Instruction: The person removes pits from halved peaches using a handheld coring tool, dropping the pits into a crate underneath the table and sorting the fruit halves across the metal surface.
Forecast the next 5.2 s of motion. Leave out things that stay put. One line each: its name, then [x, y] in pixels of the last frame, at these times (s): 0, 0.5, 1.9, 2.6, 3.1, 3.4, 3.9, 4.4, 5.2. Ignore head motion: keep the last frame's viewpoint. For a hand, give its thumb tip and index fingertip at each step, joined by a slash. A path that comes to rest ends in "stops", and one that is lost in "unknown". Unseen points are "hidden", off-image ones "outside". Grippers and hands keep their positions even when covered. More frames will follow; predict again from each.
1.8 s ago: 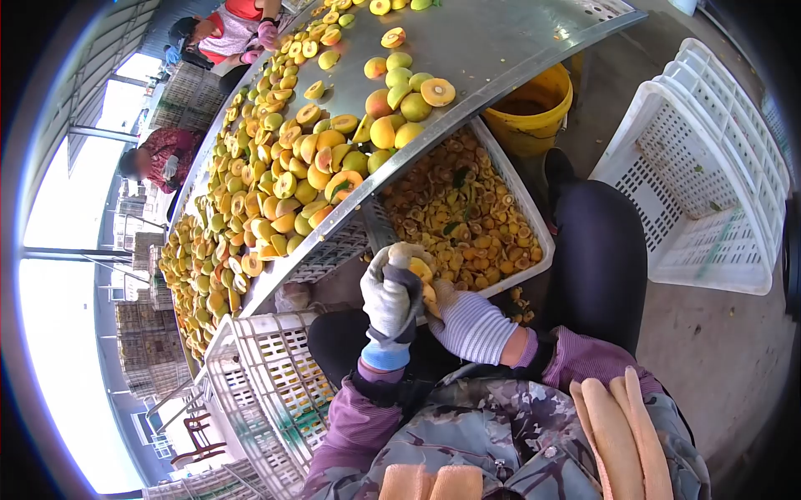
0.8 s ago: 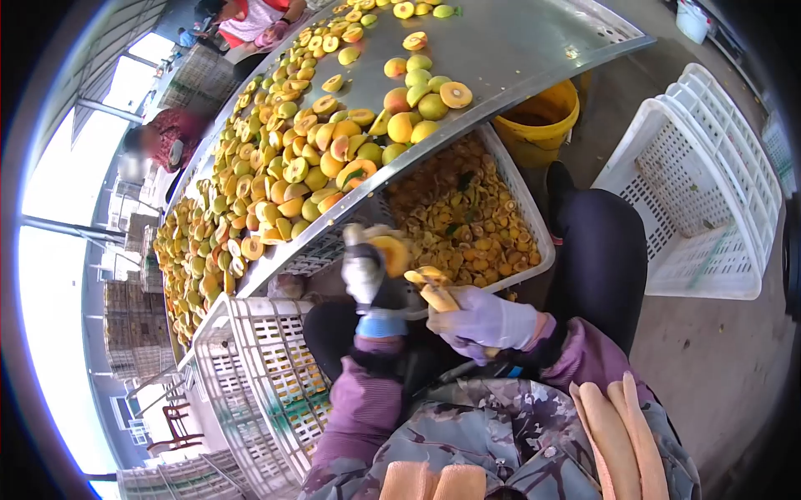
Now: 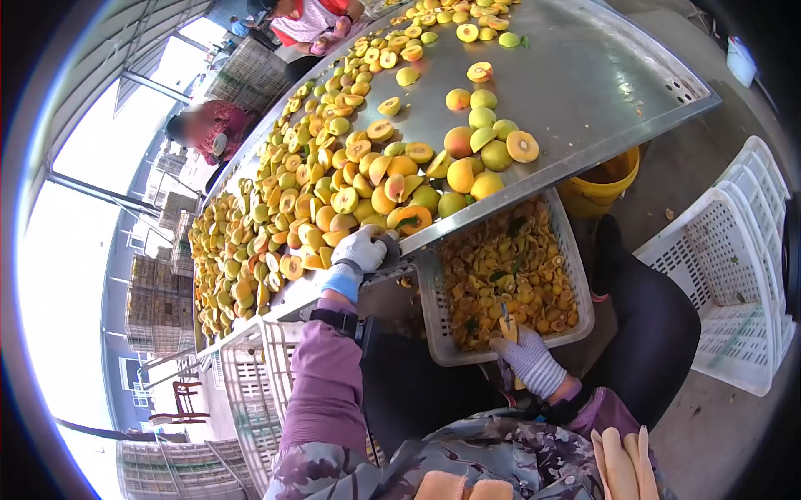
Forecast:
wooden-handled coring tool: [508, 329] [476, 336] [461, 379] [462, 387] [504, 335] [516, 325] [473, 348] [464, 365] [515, 340]
red-blushed peach half: [377, 235] [418, 310] [445, 369] [457, 362] hidden hidden hidden hidden hidden
orange peach half: [409, 220] [409, 220] [409, 220] [409, 220] [409, 220] [418, 215] [443, 322] [453, 352] [360, 324]
left hand: [384, 240]/[378, 231] [388, 282]/[425, 284] [417, 334]/[459, 347] [429, 326]/[465, 347] [241, 319]/[221, 303] [418, 219]/[405, 205] [411, 299]/[450, 295] [418, 326]/[465, 333] [359, 320]/[357, 301]
right hand: [494, 341]/[500, 349] [467, 351]/[474, 340] [460, 393]/[471, 377] [451, 411]/[460, 412] [486, 346]/[492, 357] [500, 336]/[503, 346] [474, 362]/[487, 348] [466, 378]/[478, 359] [503, 334]/[504, 344]

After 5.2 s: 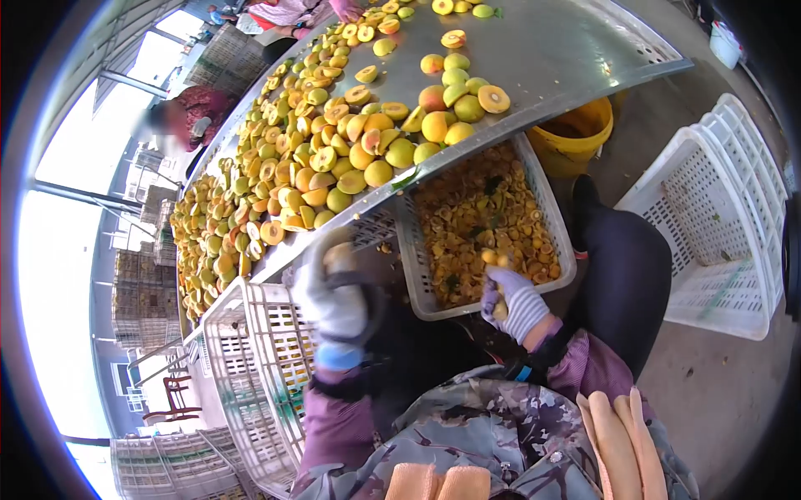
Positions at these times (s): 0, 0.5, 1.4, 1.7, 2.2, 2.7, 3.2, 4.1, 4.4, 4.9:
wooden-handled coring tool: [497, 278] [503, 261] [447, 293] [448, 303] [461, 313] [482, 267] [484, 265] [457, 293] [456, 303] [457, 307]
yellow-green peach half: [352, 181] [352, 181] [431, 271] [436, 280] [446, 263] hidden hidden hidden hidden hidden
green-skinned peach half: [339, 199] [339, 199] [339, 199] [339, 199] [339, 199] [339, 199] [337, 190] [438, 277] [443, 278] [454, 272]
left hand: [336, 251]/[335, 234] [306, 205]/[295, 190] [389, 249]/[442, 250] [400, 254]/[452, 267] [404, 231]/[456, 241] [220, 291]/[208, 273] [337, 200]/[327, 186] [419, 260]/[445, 247] [409, 258]/[447, 248] [443, 255]/[453, 262]
right hand: [484, 271]/[486, 283] [486, 269]/[490, 282] [447, 309]/[458, 287] [445, 322]/[457, 301] [456, 345]/[461, 348] [467, 281]/[477, 279] [469, 278]/[480, 265] [454, 311]/[467, 286] [446, 318]/[451, 294] [444, 323]/[443, 315]

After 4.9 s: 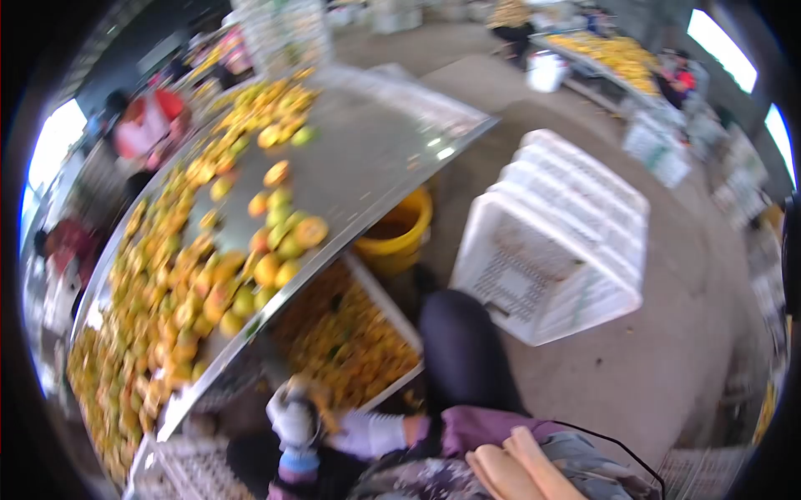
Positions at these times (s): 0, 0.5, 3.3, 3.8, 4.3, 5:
wooden-handled coring tool: [329, 421] [325, 424] hidden hidden hidden [323, 388]

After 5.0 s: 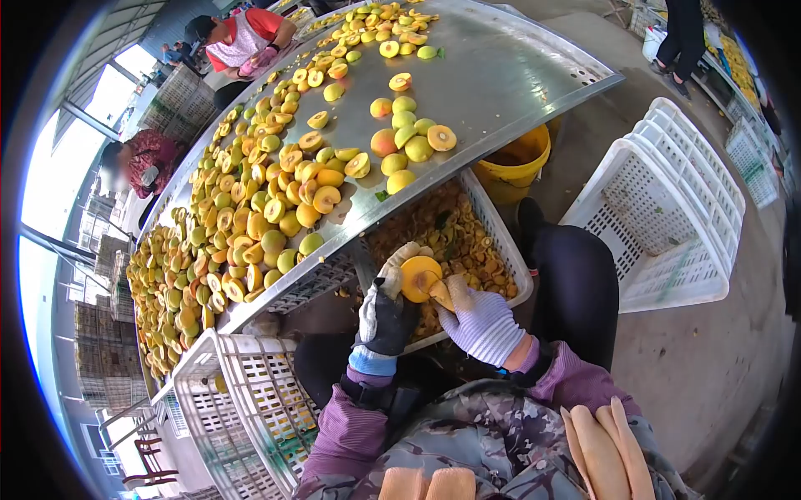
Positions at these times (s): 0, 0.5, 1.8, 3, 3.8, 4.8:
wooden-handled coring tool: [441, 294] [439, 306] [454, 302] [437, 301] [429, 322] [447, 323]
yellow-green peach half: [312, 244] [312, 244] [307, 245] [391, 284] [415, 304] [444, 288]
left hand: [392, 271]/[415, 249] [392, 272]/[435, 266] [284, 250]/[279, 239] [352, 264]/[398, 260] [386, 273]/[425, 287] [435, 265]/[450, 285]
right hand: [443, 309]/[453, 285] [437, 322]/[448, 299] [444, 310]/[447, 325] [433, 316]/[443, 294] [429, 339]/[437, 314] [429, 336]/[445, 350]

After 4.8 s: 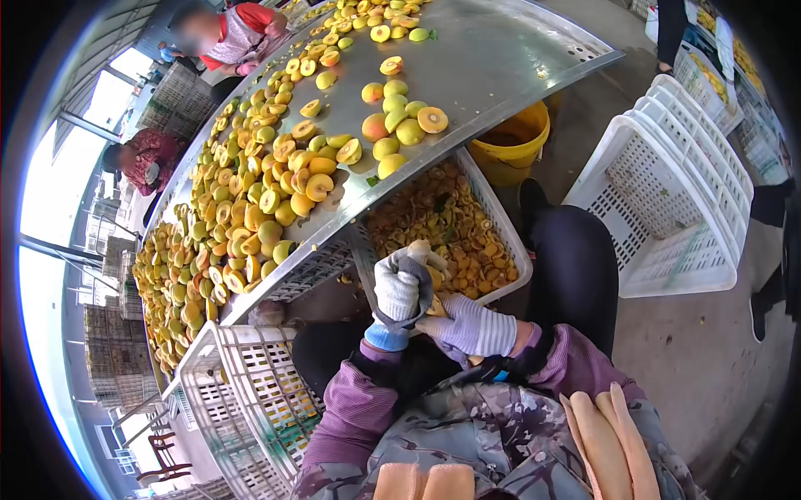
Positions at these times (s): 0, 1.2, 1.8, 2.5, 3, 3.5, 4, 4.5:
wooden-handled coring tool: [436, 310] [420, 290] [463, 250] [485, 289] [450, 272] [427, 291] [421, 303] [430, 319]
yellow peach half: hidden hidden hidden hidden [287, 187] [400, 275] [407, 288] [424, 287]
left hand: [418, 251]/[437, 271] [348, 259]/[381, 245] [367, 259]/[382, 240] [221, 287]/[203, 269] [284, 187]/[285, 179] [372, 261]/[396, 249] [379, 266]/[419, 266] [408, 271]/[435, 291]
right hand: [417, 324]/[434, 338] [411, 303]/[418, 289] [450, 262]/[462, 249] [483, 297]/[486, 270] [449, 284]/[459, 267] [427, 304]/[436, 285] [424, 321]/[428, 294] [418, 339]/[421, 331]

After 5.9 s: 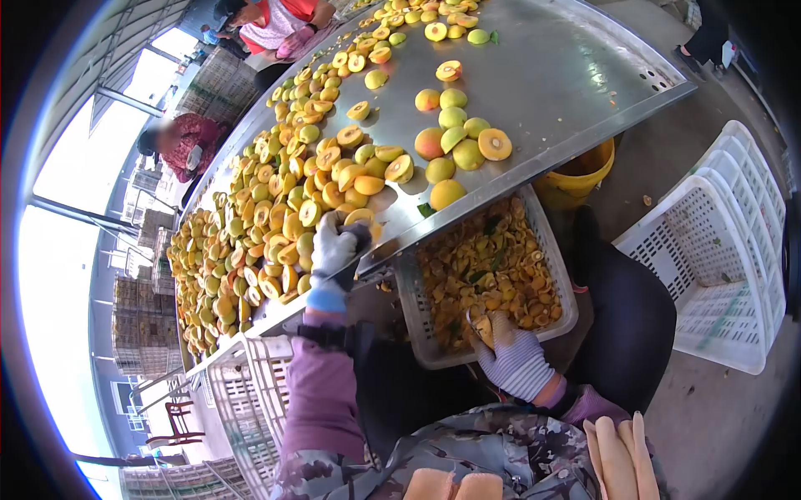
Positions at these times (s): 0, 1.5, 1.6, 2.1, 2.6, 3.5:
wooden-handled coring tool: [482, 329] [469, 381] [461, 379] [503, 348] [480, 334] [372, 444]
orange peach half: [362, 224] [462, 340] [456, 351] [416, 322] [238, 394] [327, 446]
left hand: [361, 223]/[355, 220] [464, 335]/[466, 332] [460, 338]/[473, 339] [378, 303]/[416, 294] [196, 390]/[228, 365] [298, 456]/[339, 424]
right hand: [478, 341]/[492, 321] [449, 395]/[451, 391] [448, 401]/[458, 408] [486, 322]/[486, 333] [465, 343]/[470, 345] [369, 462]/[364, 433]

